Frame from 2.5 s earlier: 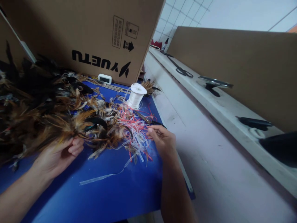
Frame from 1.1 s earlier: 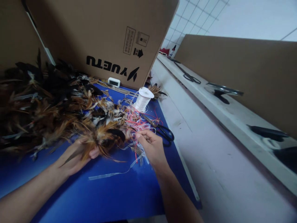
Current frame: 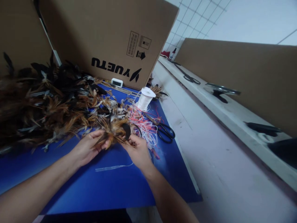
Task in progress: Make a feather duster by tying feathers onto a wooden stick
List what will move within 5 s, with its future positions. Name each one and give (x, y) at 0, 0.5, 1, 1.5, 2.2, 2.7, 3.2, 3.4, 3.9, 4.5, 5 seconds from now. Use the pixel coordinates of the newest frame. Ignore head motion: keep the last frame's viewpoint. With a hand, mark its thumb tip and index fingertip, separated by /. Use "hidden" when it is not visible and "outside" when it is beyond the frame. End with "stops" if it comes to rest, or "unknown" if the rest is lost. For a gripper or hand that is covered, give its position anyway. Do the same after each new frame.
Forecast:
bunch of brown and black feathers: (111, 133) (105, 130) (102, 125) (102, 126) (103, 127) (104, 127) (104, 127) (104, 128) (104, 127) (104, 130) (107, 130)
red string: hidden hidden hidden (161, 139) (163, 146) (184, 146) (214, 149) (196, 142) (167, 142) (152, 159) (150, 157)
left hand: (109, 136)/(107, 139) (105, 134)/(103, 131) (103, 134)/(103, 130) (104, 134)/(103, 131) (105, 135)/(103, 134) (105, 134)/(103, 133) (106, 135)/(104, 135) (106, 135)/(103, 135) (106, 135)/(101, 136) (105, 135)/(105, 134) (105, 135)/(104, 135)
right hand: (121, 141)/(123, 146) (125, 145)/(121, 147) (149, 127)/(147, 130) (167, 141)/(164, 141) (172, 150)/(171, 153) (206, 153)/(210, 153) (266, 161)/(290, 166) (236, 152)/(249, 155) (174, 147)/(172, 146) (157, 168)/(148, 169) (156, 162)/(149, 160)

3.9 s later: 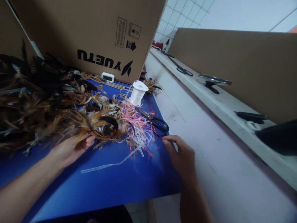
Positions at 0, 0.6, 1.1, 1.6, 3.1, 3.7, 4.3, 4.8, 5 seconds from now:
bunch of brown and black feathers: (90, 126) (91, 128) (94, 128) (99, 130) (109, 133) (109, 134) stops
red string: (159, 136) (144, 155) (141, 153) (112, 158) hidden hidden hidden hidden hidden
left hand: (93, 133)/(88, 135) (92, 133)/(92, 133) (92, 134)/(91, 134) (96, 137)/(95, 137) (102, 138)/(102, 142) (103, 139)/(105, 140) stops
right hand: (166, 141)/(164, 140) (148, 163)/(139, 165) (147, 158)/(140, 156) (115, 156)/(107, 157) (100, 141)/(107, 137) (103, 141)/(108, 138) (103, 141)/(107, 139) (103, 141)/(103, 139) (103, 142)/(103, 145)

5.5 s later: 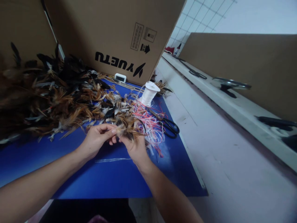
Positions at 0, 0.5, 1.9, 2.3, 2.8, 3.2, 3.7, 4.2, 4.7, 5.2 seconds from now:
bunch of brown and black feathers: (125, 128) (123, 128) (122, 126) (127, 135) (122, 123) (122, 133) (122, 128) (125, 124) (121, 120) (120, 122)
left hand: (118, 131)/(119, 132) (115, 128)/(115, 130) (117, 138)/(120, 141) (114, 131)/(114, 135) (111, 129)/(114, 131) (116, 134)/(117, 139) (113, 127)/(114, 129) (111, 133)/(116, 131) (115, 131)/(117, 130) (113, 130)/(117, 130)
right hand: (120, 133)/(119, 137) (118, 137)/(116, 138) (122, 136)/(120, 141) (122, 126)/(120, 130) (116, 135)/(112, 135) (126, 129)/(121, 130) (114, 133)/(114, 131) (117, 127)/(115, 132) (121, 128)/(126, 138) (120, 129)/(126, 138)

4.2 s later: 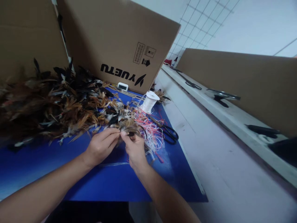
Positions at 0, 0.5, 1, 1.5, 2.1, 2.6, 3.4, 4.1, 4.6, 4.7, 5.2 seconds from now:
bunch of brown and black feathers: (129, 129) (126, 126) (125, 128) (125, 129) (126, 131) (126, 141) (125, 147) (125, 143) stops
red string: hidden (124, 135) (123, 136) (122, 138) (121, 140) (123, 140) (124, 142) (123, 132) stops
left hand: (117, 137)/(122, 136) (121, 136)/(122, 135) (119, 135)/(122, 135) (120, 134)/(120, 135) (121, 134)/(120, 135) (125, 140)/(121, 138) (128, 146)/(123, 148) (126, 141)/(122, 142) stops
right hand: (123, 132)/(121, 137) (126, 133)/(130, 143) (126, 134)/(130, 143) (123, 138)/(126, 144) (123, 140)/(123, 143) (130, 138)/(126, 140) (129, 140)/(124, 143) (130, 142)/(126, 136) (128, 141)/(126, 144) (128, 141)/(126, 144) (127, 142)/(124, 142)

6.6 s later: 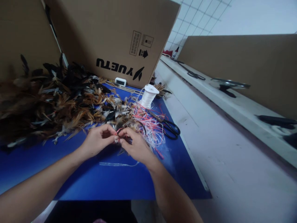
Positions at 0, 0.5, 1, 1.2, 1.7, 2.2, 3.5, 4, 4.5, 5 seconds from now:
bunch of brown and black feathers: (120, 138) (124, 141) (125, 142) (125, 142) (125, 143) (126, 145) (126, 143) (127, 144) (123, 147) (123, 132)
red string: (118, 132) (118, 136) (118, 135) (118, 135) (118, 135) (117, 135) (120, 135) (121, 135) (124, 139) (123, 132)
left hand: (119, 138)/(115, 136) (118, 137)/(117, 137) (118, 138)/(117, 138) (118, 138)/(117, 138) (117, 137)/(116, 136) (116, 137)/(115, 136) (117, 133)/(111, 132) (115, 130)/(111, 128) (117, 139)/(123, 136) (114, 133)/(115, 135)
right hand: (122, 139)/(118, 137) (119, 138)/(120, 138) (119, 138)/(121, 141) (119, 139)/(121, 142) (120, 139)/(121, 141) (120, 137)/(119, 140) (125, 136)/(125, 140) (126, 137)/(126, 140) (123, 139)/(124, 142) (134, 129)/(134, 129)

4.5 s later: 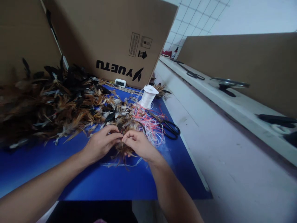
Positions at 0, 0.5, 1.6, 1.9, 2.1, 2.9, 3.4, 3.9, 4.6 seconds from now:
bunch of brown and black feathers: (123, 147) (123, 132) (112, 125) (111, 126) (112, 126) (89, 119) (93, 122) (99, 125) (102, 124)
red string: (123, 139) (122, 132) (106, 126) (108, 127) (109, 125) (105, 123) (107, 124) (111, 129) (113, 129)
large black-handled scissors: (166, 126) (166, 126) (169, 132) (186, 139) (191, 158) (121, 175) (120, 169) (125, 169) (162, 165)
left hand: (117, 139)/(123, 137) (114, 133)/(115, 135) (104, 120)/(102, 124) (104, 120)/(103, 124) (107, 121)/(104, 124) (103, 123)/(103, 125) (108, 127)/(103, 136) (113, 132)/(107, 138) (112, 129)/(114, 134)
right hand: (123, 140)/(124, 142) (133, 129)/(134, 129) (172, 137)/(176, 131) (183, 150)/(188, 140) (184, 171)/(182, 147) (124, 205)/(123, 170) (124, 187)/(123, 165) (126, 173)/(123, 165) (155, 172)/(159, 160)

